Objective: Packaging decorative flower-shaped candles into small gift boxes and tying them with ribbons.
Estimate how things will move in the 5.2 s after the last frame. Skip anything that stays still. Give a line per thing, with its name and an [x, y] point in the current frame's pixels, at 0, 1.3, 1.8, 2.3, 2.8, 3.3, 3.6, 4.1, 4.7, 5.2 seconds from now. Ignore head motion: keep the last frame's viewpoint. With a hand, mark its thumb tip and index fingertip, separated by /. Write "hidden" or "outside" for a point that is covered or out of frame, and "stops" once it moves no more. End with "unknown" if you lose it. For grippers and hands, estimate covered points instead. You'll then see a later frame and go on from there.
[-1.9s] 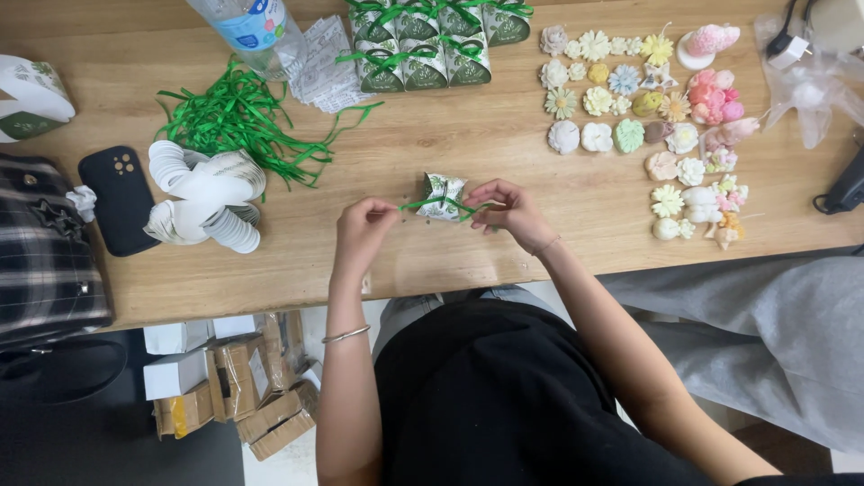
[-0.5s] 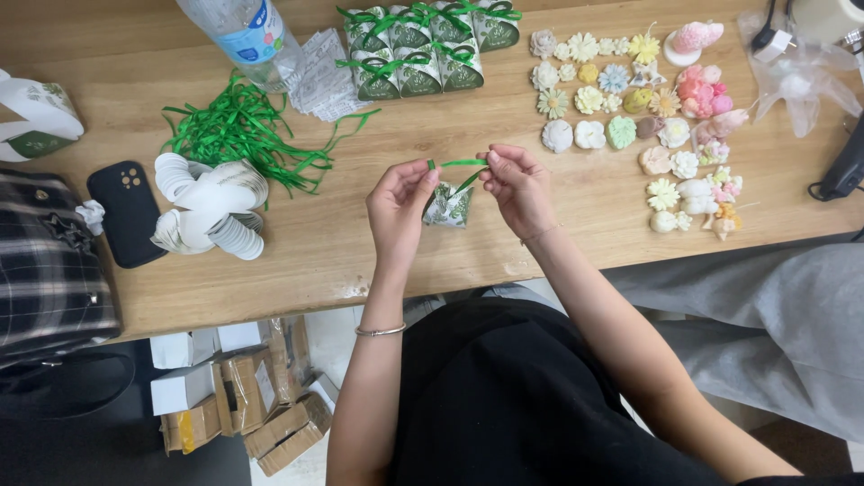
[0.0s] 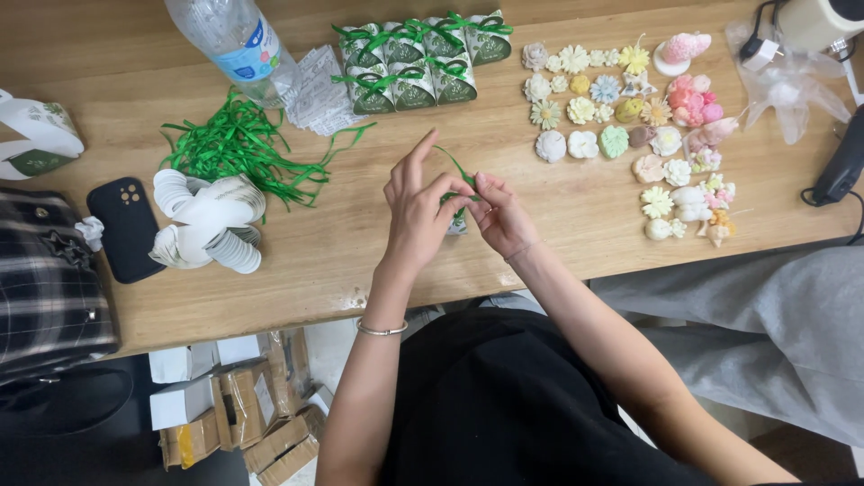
green and white folded gift box: [455, 220] [449, 208] [451, 209] [448, 209] [448, 209] [450, 211] [445, 209] [445, 211] [440, 198] [430, 191]
green satin ribbon: [462, 177] [446, 213] [449, 208] [457, 235] [456, 213] [454, 213] [445, 204] [454, 212] [446, 229] [420, 215]
left hand: [466, 196]/[461, 189] [449, 199]/[445, 193] [439, 205]/[440, 210] [447, 255]/[446, 255] [422, 278]/[414, 280] [398, 277]/[392, 279] [371, 251]/[365, 255] [451, 239]/[431, 225] [428, 208]/[438, 212] [414, 196]/[420, 194]
right hand: [485, 178]/[481, 175] [456, 206]/[455, 199] [474, 196]/[472, 187] [482, 203]/[478, 212] [498, 155]/[498, 163] [503, 152]/[505, 158] [506, 157]/[507, 165] [464, 223]/[464, 199] [447, 228]/[450, 224] [432, 209]/[432, 208]

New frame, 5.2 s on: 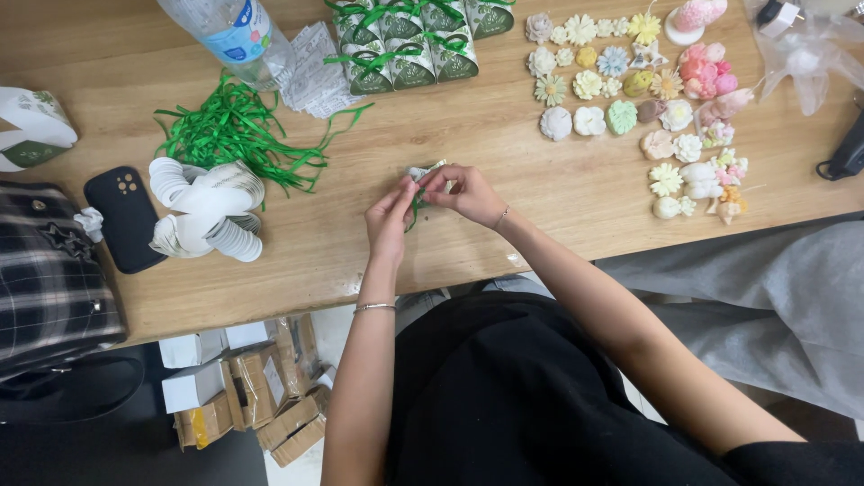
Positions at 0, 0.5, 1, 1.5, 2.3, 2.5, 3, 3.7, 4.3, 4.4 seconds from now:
green and white folded gift box: [425, 180] [419, 180] [424, 184] [424, 188] [431, 182] [430, 187] [427, 185] [429, 188] [432, 195] [432, 197]
green satin ribbon: [416, 205] [414, 200] [414, 180] [418, 184] [424, 195] [415, 220] hidden hidden [434, 198] [429, 197]
left hand: [410, 186]/[416, 183] [414, 190]/[412, 179] [415, 189]/[413, 180] [422, 194]/[413, 174] [423, 203]/[421, 182] [424, 208]/[426, 189] [426, 205]/[421, 198] [423, 205]/[424, 198] [425, 207]/[423, 206] [421, 205]/[422, 207]
right hand: [428, 198]/[428, 197] [426, 184]/[423, 181] [426, 180]/[421, 173] [426, 182]/[423, 178] [431, 202]/[426, 199] [430, 209]/[425, 205] [429, 205]/[427, 201] [433, 193]/[434, 181] [437, 192]/[431, 185] [449, 191]/[446, 185]

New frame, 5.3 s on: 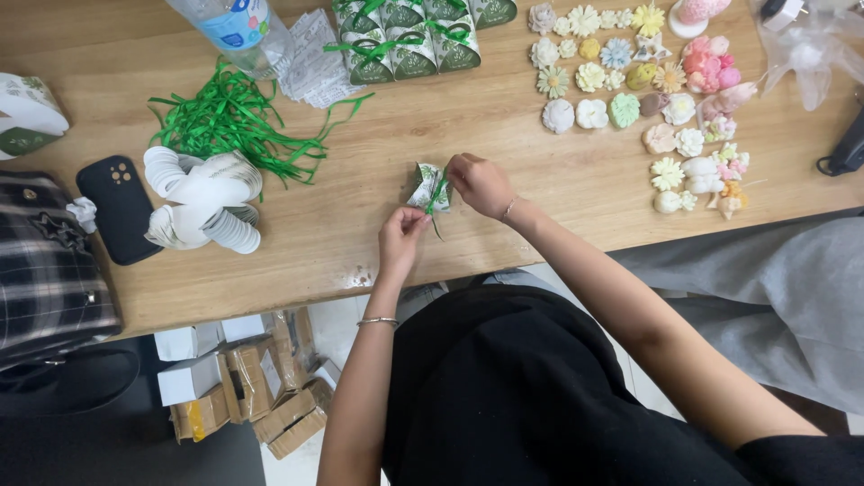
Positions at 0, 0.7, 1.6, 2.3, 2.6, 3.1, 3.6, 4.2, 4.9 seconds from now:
green and white folded gift box: [429, 188] [427, 188] [516, 87] [498, 42] [489, 57] stops
green satin ribbon: [436, 194] [432, 196] [512, 82] [501, 32] [490, 49] stops
unfolded green and white gift box: hidden hidden hidden hidden hidden [210, 203] [220, 223] [179, 237] [183, 237]
left hand: [428, 217]/[422, 217] [421, 219]/[416, 219] [420, 250]/[415, 249] [420, 249]/[413, 243] [292, 235]/[278, 230] [245, 231]/[231, 233] [211, 247]/[216, 239] [151, 242]/[133, 229] [155, 253]/[148, 248]
right hand: [449, 176]/[452, 173] [446, 164]/[448, 162] [529, 74]/[526, 70] [509, 29]/[510, 5] [506, 123]/[507, 109] [522, 215]/[514, 213] [523, 237]/[515, 233] [499, 235]/[493, 228] [496, 239]/[491, 233]

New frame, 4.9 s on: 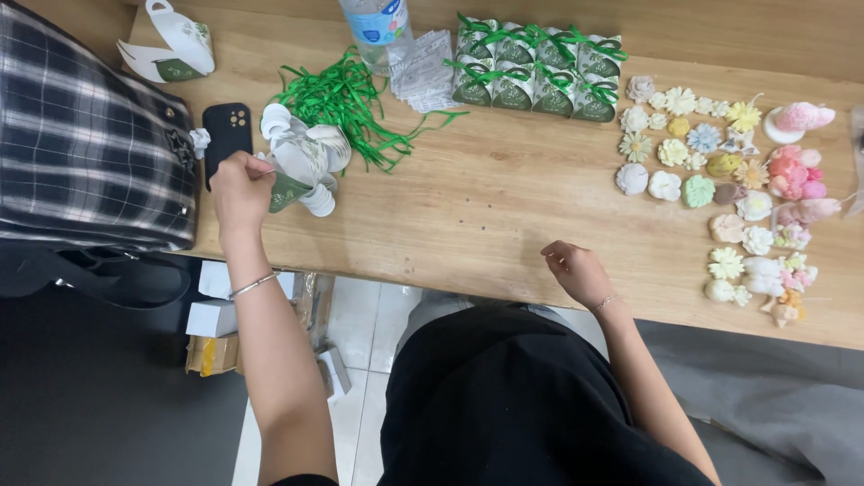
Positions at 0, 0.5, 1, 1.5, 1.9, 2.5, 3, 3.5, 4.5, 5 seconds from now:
unfolded green and white gift box: [292, 170] [297, 171] [261, 153] [162, 248] [241, 194] [490, 189] [516, 209] [536, 193] stops
stack of unfolded gift boxes: [308, 159] [301, 177] [307, 174] [287, 160] [296, 156] [298, 148] stops
small clear printed bag: hidden hidden hidden hidden hidden hidden hidden [423, 45] [511, 134] [520, 165]
left hand: [269, 174]/[265, 168] [312, 205]/[312, 199] [241, 174]/[239, 172] [158, 276]/[154, 273] [254, 241]/[251, 234] [499, 243]/[507, 221] [434, 110]/[421, 87] [435, 85]/[426, 58] [496, 140]/[493, 132] [497, 170]/[494, 155]
right hand: [549, 259]/[545, 253] [390, 259]/[369, 237] [330, 208]/[323, 195] [295, 161]/[298, 158] [326, 185]/[324, 149] [517, 194]/[514, 192] [535, 220]/[555, 198] [571, 230]/[585, 212] [539, 143]/[560, 106] [584, 153]/[570, 156]

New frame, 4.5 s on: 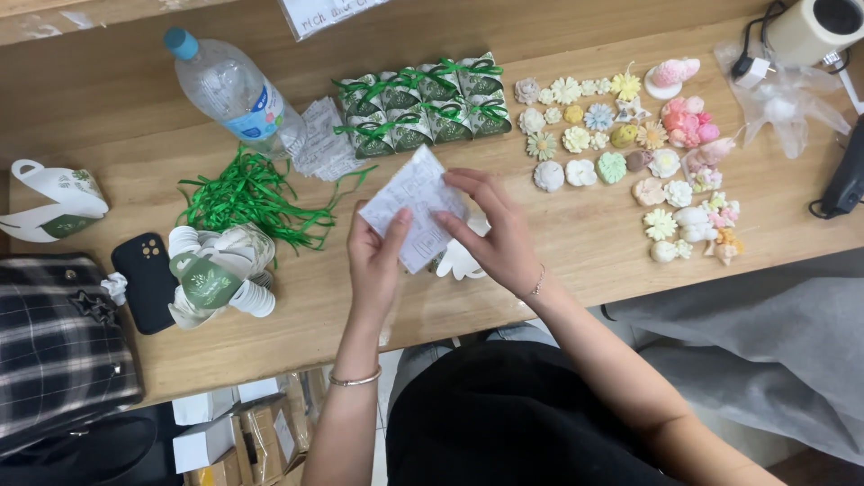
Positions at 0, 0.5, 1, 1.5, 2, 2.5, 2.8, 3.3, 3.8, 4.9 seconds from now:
small clear printed bag: [413, 211] [437, 226] [465, 270] [469, 231] [460, 256] [460, 249] [439, 248] [438, 257] [435, 267] [408, 284]
cream flower bud candle: [663, 251] [663, 251] [663, 251] [663, 251] [663, 251] [663, 251] [663, 243] [648, 245] [579, 181] [481, 136]
left hand: [403, 216]/[398, 207] [415, 240]/[409, 223] [449, 241]/[446, 236] [473, 242]/[462, 248] [448, 255]/[451, 226] [433, 253]/[438, 242] [414, 251]/[420, 237] [417, 257]/[424, 244] [415, 264]/[418, 253] [385, 284]/[388, 270]
right hand: [441, 216]/[447, 177] [493, 195]/[482, 200] [475, 229]/[483, 209] [475, 237]/[478, 217] [478, 266]/[461, 236] [534, 251]/[524, 233] [681, 237]/[713, 237] [651, 241]/[683, 239] [596, 194]/[611, 155] [512, 154]/[493, 112]

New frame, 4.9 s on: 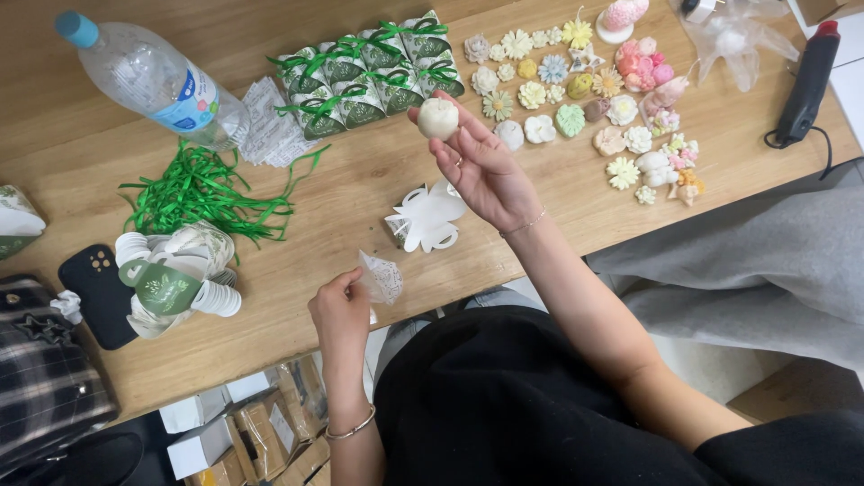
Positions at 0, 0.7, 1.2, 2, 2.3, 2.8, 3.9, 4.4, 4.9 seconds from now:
small clear printed bag: [379, 279] [376, 282] [374, 283] [373, 282] [375, 243] [399, 222] [434, 232] [450, 247] [436, 211]
cream flower bud candle: [437, 117] [465, 124] [463, 143] [436, 167] [431, 171] [409, 223] [426, 226] [429, 242] [421, 232]
left hand: [356, 283]/[357, 268] [352, 284]/[355, 271] [350, 284]/[355, 273] [349, 282]/[353, 271] [352, 245]/[356, 233] [386, 222]/[388, 212] [390, 231]/[403, 228] [440, 250]/[437, 229] [423, 230]/[412, 211]
right hand: [463, 135]/[440, 93] [476, 115]/[448, 117] [486, 114]/[448, 112] [456, 188]/[449, 128] [449, 178]/[423, 143] [414, 243]/[408, 210] [446, 230]/[443, 209] [449, 242]/[446, 214] [509, 197]/[470, 197]

